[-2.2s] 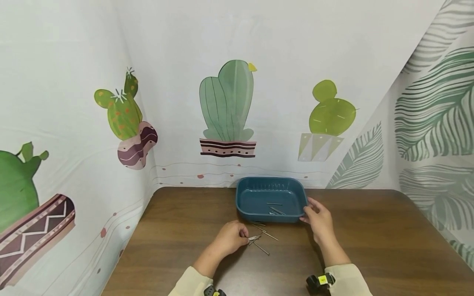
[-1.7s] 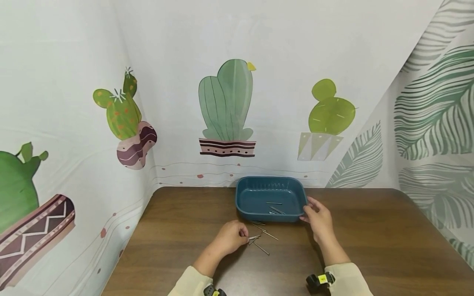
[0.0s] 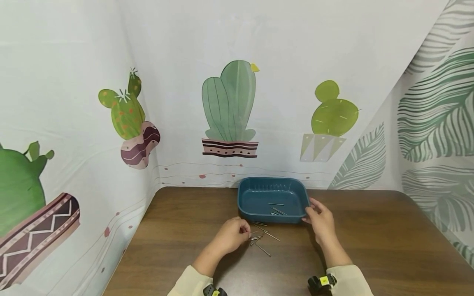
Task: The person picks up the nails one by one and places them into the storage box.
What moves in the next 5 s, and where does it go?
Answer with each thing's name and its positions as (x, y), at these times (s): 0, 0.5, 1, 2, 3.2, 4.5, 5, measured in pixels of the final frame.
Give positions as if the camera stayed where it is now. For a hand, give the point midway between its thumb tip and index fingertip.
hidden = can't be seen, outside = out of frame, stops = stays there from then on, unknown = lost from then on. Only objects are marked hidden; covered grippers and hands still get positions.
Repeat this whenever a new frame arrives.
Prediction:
silver metal nail: (256, 232) (256, 228) (257, 224) (257, 204) (256, 188) hidden hidden
left hand: (251, 236) (252, 233) (255, 227) (256, 208) (255, 192) (255, 184) (254, 188)

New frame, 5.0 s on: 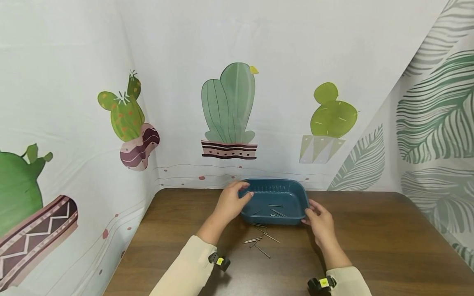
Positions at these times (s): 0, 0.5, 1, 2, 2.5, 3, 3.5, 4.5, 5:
left hand: (253, 189) (250, 198) (252, 211) (253, 242) (253, 246) stops

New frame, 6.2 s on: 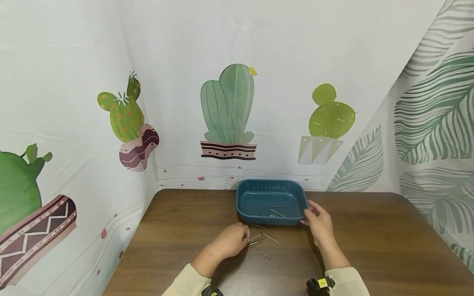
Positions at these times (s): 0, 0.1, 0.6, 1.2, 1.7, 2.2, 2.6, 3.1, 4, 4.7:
silver metal nail: (256, 237) (255, 236) (257, 232) (258, 221) (260, 211) (258, 203) (258, 195) (257, 189) (255, 184) (256, 213)
left hand: (249, 241) (249, 241) (251, 237) (254, 227) (255, 217) (255, 208) (255, 201) (254, 196) (253, 191) (252, 182)

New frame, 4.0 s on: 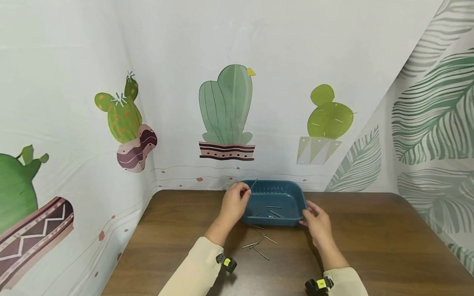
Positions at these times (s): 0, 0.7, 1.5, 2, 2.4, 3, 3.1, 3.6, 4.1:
silver metal nail: (253, 185) (255, 213) stops
left hand: (252, 191) (250, 183) (251, 185) (251, 192) (247, 198) (249, 215) (249, 219) (251, 233) (250, 245)

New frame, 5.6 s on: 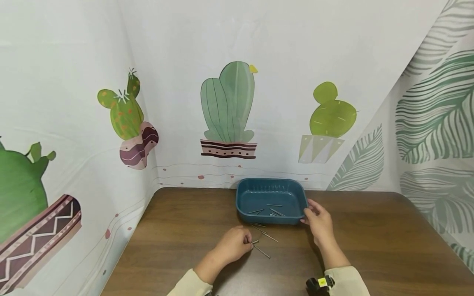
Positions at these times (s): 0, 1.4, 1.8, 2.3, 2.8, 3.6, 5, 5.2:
silver metal nail: (255, 242) (256, 240) (256, 240) (256, 239) (254, 235) (253, 216) (253, 191) (254, 189)
left hand: (252, 248) (251, 244) (251, 244) (250, 243) (249, 238) (248, 221) (249, 192) (249, 191)

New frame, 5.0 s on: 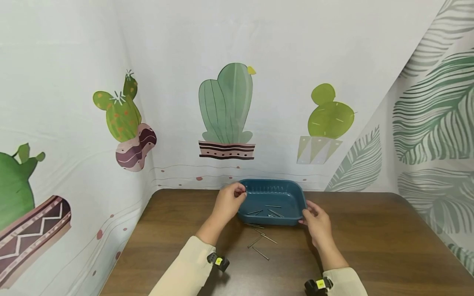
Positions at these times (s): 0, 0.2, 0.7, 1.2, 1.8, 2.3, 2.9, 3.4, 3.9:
silver metal nail: (252, 192) (252, 191) (252, 185) (254, 183) (257, 206) stops
left hand: (248, 193) (248, 192) (249, 186) (251, 184) (249, 178) (248, 182) (248, 189) (248, 199) (251, 214)

